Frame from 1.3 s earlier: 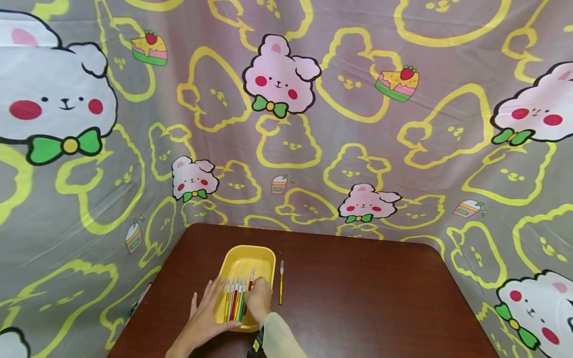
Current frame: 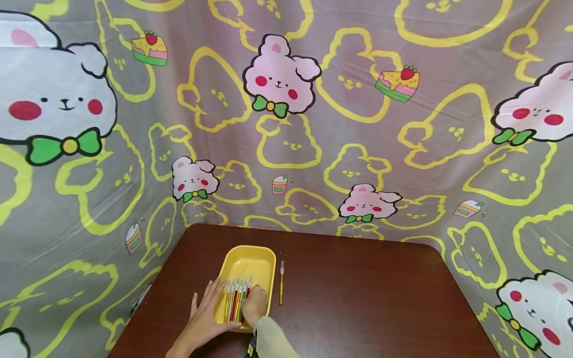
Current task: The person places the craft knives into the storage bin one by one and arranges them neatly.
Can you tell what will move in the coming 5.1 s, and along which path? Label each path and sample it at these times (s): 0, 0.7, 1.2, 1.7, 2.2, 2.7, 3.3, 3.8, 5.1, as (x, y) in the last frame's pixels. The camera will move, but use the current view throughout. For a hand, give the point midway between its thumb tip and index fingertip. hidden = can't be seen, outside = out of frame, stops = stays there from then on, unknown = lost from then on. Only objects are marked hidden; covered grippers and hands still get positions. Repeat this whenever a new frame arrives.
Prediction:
right hand: (246, 300) (246, 300) (249, 285) (260, 279) (272, 276) (280, 277) (282, 285) stops

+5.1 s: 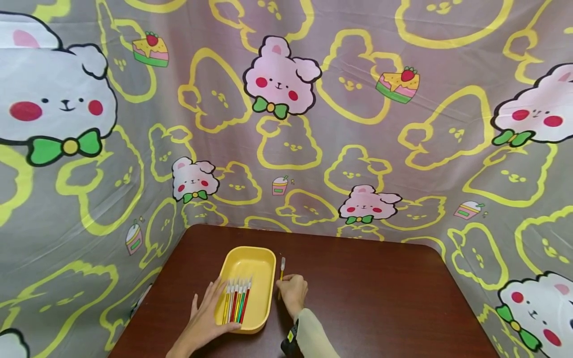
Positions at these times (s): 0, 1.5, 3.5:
yellow craft knife: (281, 278) (263, 279) hidden
right hand: (279, 283) (262, 284) unknown

